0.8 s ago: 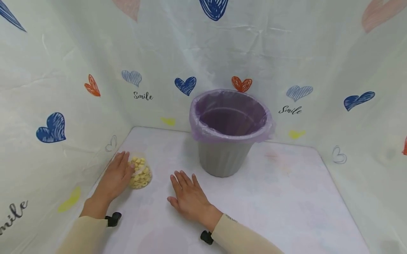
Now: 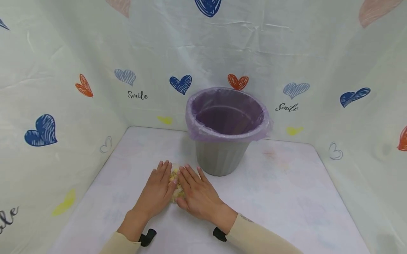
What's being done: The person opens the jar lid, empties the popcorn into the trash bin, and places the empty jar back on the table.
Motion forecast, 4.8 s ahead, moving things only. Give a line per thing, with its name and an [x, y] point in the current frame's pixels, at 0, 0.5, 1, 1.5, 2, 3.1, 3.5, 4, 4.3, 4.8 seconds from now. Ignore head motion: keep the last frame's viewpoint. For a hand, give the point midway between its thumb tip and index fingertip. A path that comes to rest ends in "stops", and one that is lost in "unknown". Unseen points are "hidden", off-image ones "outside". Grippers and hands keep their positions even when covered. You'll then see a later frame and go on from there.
clear plastic jar: [176, 186] [203, 193] [225, 194] [230, 194] [231, 195] [237, 194] [233, 196] stops
clear round jar lid: [175, 176] [202, 184] [226, 186] [232, 189] [238, 189] [251, 194] [245, 196] stops
yellow popcorn: [176, 187] [202, 193] [225, 194] [229, 194] [232, 195] [236, 195] [232, 196] stops
left hand: [170, 174] [200, 185] [223, 191] [228, 192] [226, 196] [235, 196] [230, 197] stops
right hand: [174, 187] [202, 198] [226, 201] [234, 201] [242, 202] [250, 198] [239, 199] stops

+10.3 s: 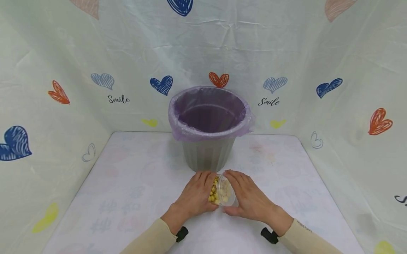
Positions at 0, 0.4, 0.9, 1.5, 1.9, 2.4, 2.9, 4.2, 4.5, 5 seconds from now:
clear plastic jar: [216, 190] [216, 190] [216, 190] [215, 190] [215, 189] [214, 188] [214, 188] [213, 187] [208, 188] [185, 187]
clear round jar lid: [227, 190] [227, 190] [227, 189] [226, 190] [226, 190] [238, 185] [261, 183] [269, 178] stops
yellow popcorn: [215, 192] [215, 192] [215, 192] [214, 191] [214, 191] [216, 190] [215, 189] [214, 188] [209, 190] [186, 189]
left hand: [216, 192] [215, 192] [215, 192] [214, 192] [213, 191] [212, 190] [210, 190] [209, 189] [204, 191] [180, 189]
right hand: [222, 193] [221, 191] [222, 193] [223, 195] [224, 195] [235, 184] [256, 180] [268, 179] [267, 172] [266, 129]

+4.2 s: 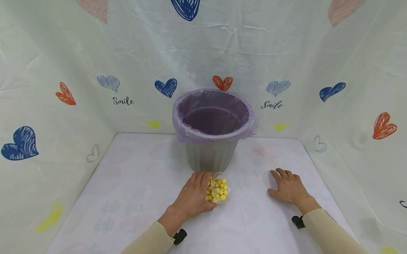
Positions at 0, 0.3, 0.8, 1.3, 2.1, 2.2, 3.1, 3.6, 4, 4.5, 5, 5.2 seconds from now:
clear plastic jar: [216, 189] [211, 190] [188, 189] [167, 173] [157, 99] [161, 96] [178, 101] [179, 102] [181, 102] stops
yellow popcorn: [217, 190] [212, 192] [189, 190] [167, 175] [158, 102] [163, 100] [181, 107] [182, 108] [181, 109] [183, 109] stops
left hand: [212, 191] [207, 192] [183, 191] [160, 176] [148, 101] [154, 97] [172, 100] [174, 100] [175, 100] [176, 98] [178, 95] [178, 95]
right hand: [271, 182] [270, 175] [269, 132] [247, 112] [243, 116] unknown

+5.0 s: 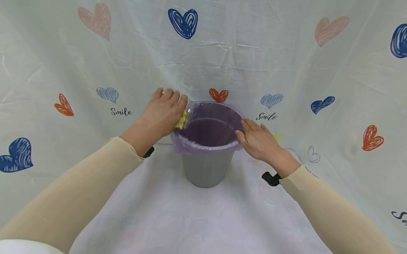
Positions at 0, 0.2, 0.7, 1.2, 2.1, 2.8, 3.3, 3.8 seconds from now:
clear plastic jar: [180, 113] [180, 113] [181, 113] [182, 113] [183, 114] [186, 113] [189, 114] [190, 115]
yellow popcorn: [181, 120] [182, 121] [185, 122] [184, 122] [186, 126] [192, 130] [191, 134] hidden
left hand: [176, 106] [176, 106] [177, 105] [177, 106] [179, 107] [183, 109] [188, 113] [188, 115]

